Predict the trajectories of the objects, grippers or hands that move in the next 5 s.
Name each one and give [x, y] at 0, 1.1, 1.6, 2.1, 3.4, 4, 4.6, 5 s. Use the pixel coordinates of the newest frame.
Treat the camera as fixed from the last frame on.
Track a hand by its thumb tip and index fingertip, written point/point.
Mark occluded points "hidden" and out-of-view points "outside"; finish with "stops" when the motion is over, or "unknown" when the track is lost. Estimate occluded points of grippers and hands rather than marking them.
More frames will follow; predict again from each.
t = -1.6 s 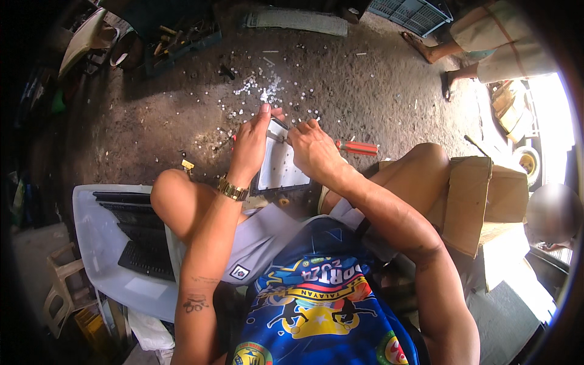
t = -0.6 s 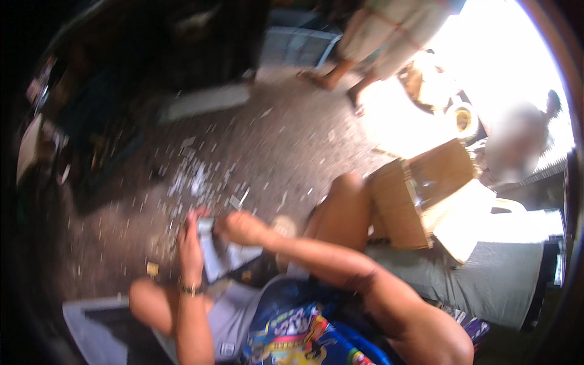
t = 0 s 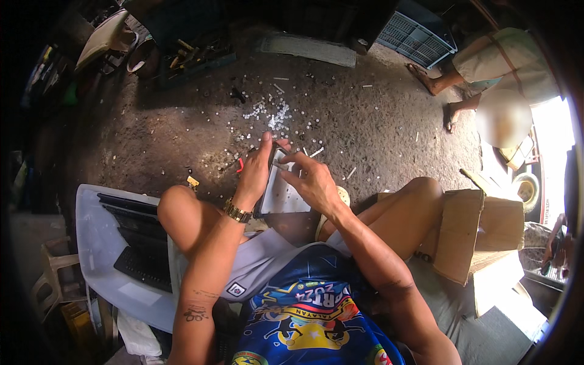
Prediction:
black keyboard casing: [274, 203] [272, 205] [288, 203] [275, 207] [230, 143] [281, 126] [306, 138] [277, 161]
small metal strip: [282, 165] [288, 154] [302, 143] [340, 124] hidden hidden hidden hidden
small green circuit board: hidden [278, 156] [274, 155] [257, 154] [168, 126] [244, 126] [270, 151] [323, 143]
clear membrane sheet with printed circuit traces: [285, 193] [287, 195] [302, 184] [293, 186] [342, 79] [267, 206] [310, 200] [339, 205]
left hand: [263, 133]/[286, 145] [263, 131]/[283, 143] [301, 168]/[288, 141] [264, 165]/[270, 148] [137, 112]/[168, 108] [224, 114]/[244, 108] [253, 120]/[266, 119] [218, 118]/[241, 125]
right hand: [283, 174]/[285, 159] [285, 180]/[290, 158] [313, 154]/[314, 151] [344, 130]/[335, 130] [386, 79]/[380, 69] [260, 137]/[263, 115] [280, 152]/[280, 157] [341, 135]/[340, 142]

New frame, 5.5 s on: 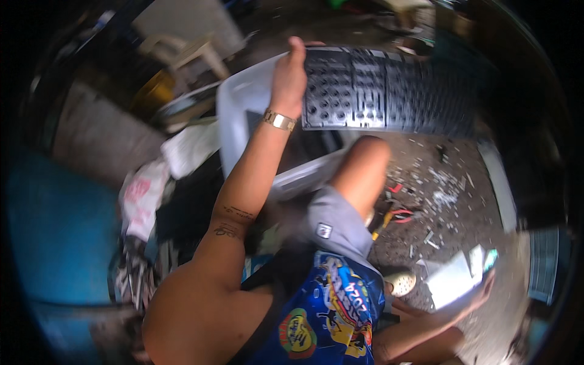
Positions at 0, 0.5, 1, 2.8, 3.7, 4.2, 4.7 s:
black keyboard casing: [379, 93] [150, 159] hidden hidden hidden hidden hidden
red-handled screwdriver: hidden hidden hidden hidden [439, 268] [459, 294] hidden
small green circuit board: [491, 259] [482, 231] [460, 214] hidden hidden hidden hidden
clear membrane sheet with printed circuit traces: [454, 277] [449, 255] [418, 247] [472, 222] [467, 201] [451, 174] [467, 186]
translucent perforated plastic sheet: hidden hidden hidden hidden [480, 237] [479, 273] [481, 247]
left hand: [294, 40]/[321, 52] [106, 199]/[119, 197] [215, 118]/[221, 109] [468, 219]/[464, 220] [463, 213]/[459, 218] [448, 162]/[447, 166] [471, 199]/[470, 194]
right hand: [494, 261]/[493, 258] [490, 239]/[491, 237] [473, 225]/[468, 224] [472, 255]/[475, 259] [455, 239]/[453, 242] [487, 298]/[484, 295] [462, 222]/[468, 222]

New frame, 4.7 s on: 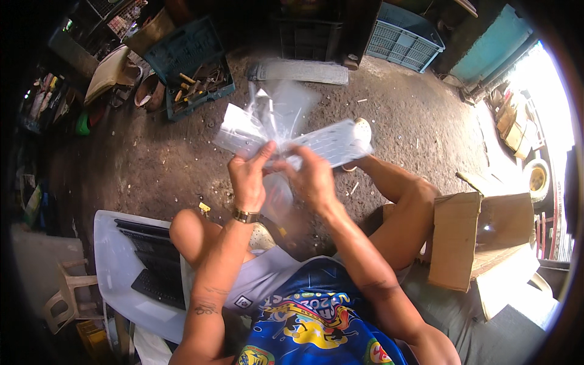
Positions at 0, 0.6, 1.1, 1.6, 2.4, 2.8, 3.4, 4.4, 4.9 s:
red-handled screwdriver: hidden hidden [356, 183] [342, 182] [543, 275] [518, 233] [289, 211] stops
clear membrane sheet with printed circuit traces: [255, 141] [289, 165] [248, 145] [283, 141] [213, 135] [191, 133] [209, 125] [250, 119] [316, 53]
translucent perforated plastic sheet: [330, 144] [315, 147] [341, 127] hidden hidden hidden hidden hidden hidden
left hand: [270, 144]/[266, 141] [280, 156]/[281, 159] [226, 136]/[222, 130] [254, 142]/[265, 133] [184, 135]/[187, 130] [165, 140]/[160, 136] [199, 134]/[199, 127] [226, 95]/[232, 91] [304, 47]/[307, 45]
right hand: [291, 160]/[296, 150] [323, 150]/[323, 153] [357, 144]/[353, 140] [325, 144]/[318, 146] unknown

